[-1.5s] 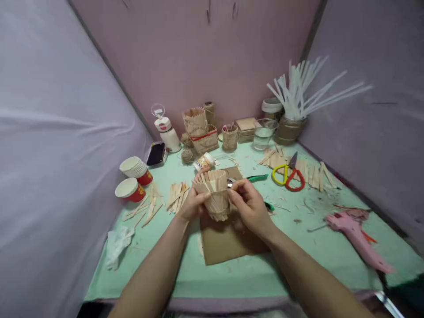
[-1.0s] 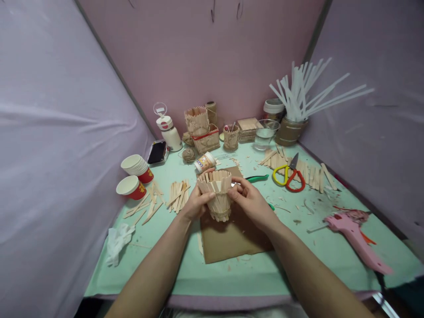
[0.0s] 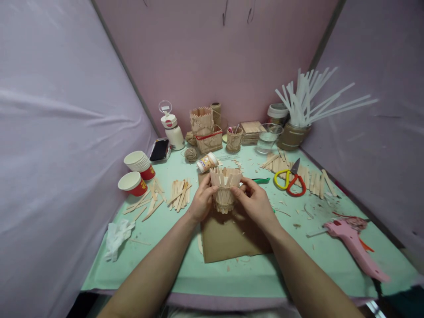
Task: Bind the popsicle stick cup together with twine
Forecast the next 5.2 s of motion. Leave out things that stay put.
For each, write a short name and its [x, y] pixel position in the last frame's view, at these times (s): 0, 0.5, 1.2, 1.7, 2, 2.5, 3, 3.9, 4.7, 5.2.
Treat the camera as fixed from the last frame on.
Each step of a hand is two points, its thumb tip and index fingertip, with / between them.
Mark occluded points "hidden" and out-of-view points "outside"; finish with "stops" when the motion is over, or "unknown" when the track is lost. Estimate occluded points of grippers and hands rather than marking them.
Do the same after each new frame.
popsicle stick cup: [225, 189] [224, 188] [218, 187] [213, 191] [215, 195] [214, 226] [210, 216] [205, 169] [202, 169] [198, 168]
green-handled snips: [258, 187] [258, 187] [258, 187] [258, 187] [258, 187] [258, 187] [258, 187] [248, 188] [268, 191] [268, 191]
length of jute twine: [225, 187] [225, 188] [223, 185] [220, 187] [220, 195] [211, 222] [211, 208] [210, 174] [211, 176] [203, 176]
left hand: [219, 185]/[221, 170] [224, 185]/[219, 170] [212, 180]/[216, 174] [199, 176]/[223, 180] [200, 178]/[224, 183] [216, 225]/[223, 203] [215, 228]/[214, 198] [209, 177]/[199, 162] [209, 179]/[196, 163] [205, 178]/[191, 163]
right hand: [232, 186]/[233, 181] [230, 187]/[233, 182] [239, 182]/[240, 188] [236, 185]/[236, 188] [236, 188]/[234, 191] [227, 201]/[226, 207] [211, 194]/[209, 192] [241, 192]/[242, 187] [217, 177]/[219, 174] [216, 187]/[215, 192]

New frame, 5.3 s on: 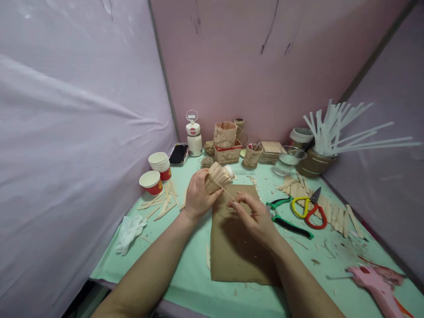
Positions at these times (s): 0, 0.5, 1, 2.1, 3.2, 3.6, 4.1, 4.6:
popsicle stick cup: [217, 178] [219, 180] [229, 194] [232, 204] [213, 183] [197, 169] hidden hidden
length of jute twine: [224, 189] [230, 190] [234, 192] [235, 196] [214, 177] [197, 175] hidden hidden
left hand: [221, 188]/[211, 172] [226, 188]/[211, 176] [225, 185]/[219, 183] [225, 190]/[236, 194] [202, 174]/[217, 171] [205, 174]/[190, 163] unknown
right hand: [234, 202]/[232, 209] [244, 193]/[243, 197] [243, 193]/[246, 200] [248, 203]/[236, 198] [243, 191]/[247, 185] [236, 197]/[238, 192] [234, 200]/[235, 196] [232, 201]/[233, 197]

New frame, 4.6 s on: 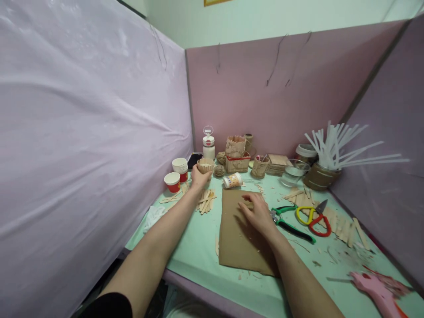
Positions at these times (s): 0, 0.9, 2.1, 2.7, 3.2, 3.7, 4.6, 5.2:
popsicle stick cup: hidden [216, 167] [228, 182] [238, 192] [242, 190] [242, 190] [241, 188] [235, 188]
length of jute twine: hidden hidden [228, 183] [238, 190] [241, 188] [239, 186] [241, 187] [236, 190]
right hand: [240, 202]/[241, 199] [239, 205]/[239, 201] [231, 175]/[232, 172] [245, 183]/[238, 185] [249, 179]/[234, 182] [249, 177]/[234, 183] unknown

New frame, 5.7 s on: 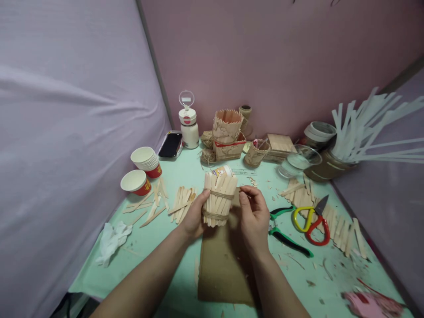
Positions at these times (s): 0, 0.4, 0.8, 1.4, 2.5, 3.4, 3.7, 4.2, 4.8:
popsicle stick cup: [218, 198] [211, 196] [209, 189] [210, 184] [211, 192] [220, 198] [222, 199] stops
left hand: [210, 188]/[224, 189] [201, 182]/[226, 187] [205, 185]/[207, 178] [214, 196]/[200, 168] [204, 183]/[211, 184] [216, 193]/[218, 183] [211, 188]/[221, 183] [210, 187]/[222, 183] [212, 191]/[220, 182]
right hand: [243, 193]/[241, 189] [232, 193]/[228, 186] [239, 199]/[239, 210] [258, 190]/[257, 205] [235, 195]/[234, 187] [228, 199]/[221, 194] [234, 197]/[227, 199] [236, 196]/[232, 206] [238, 198]/[228, 189]

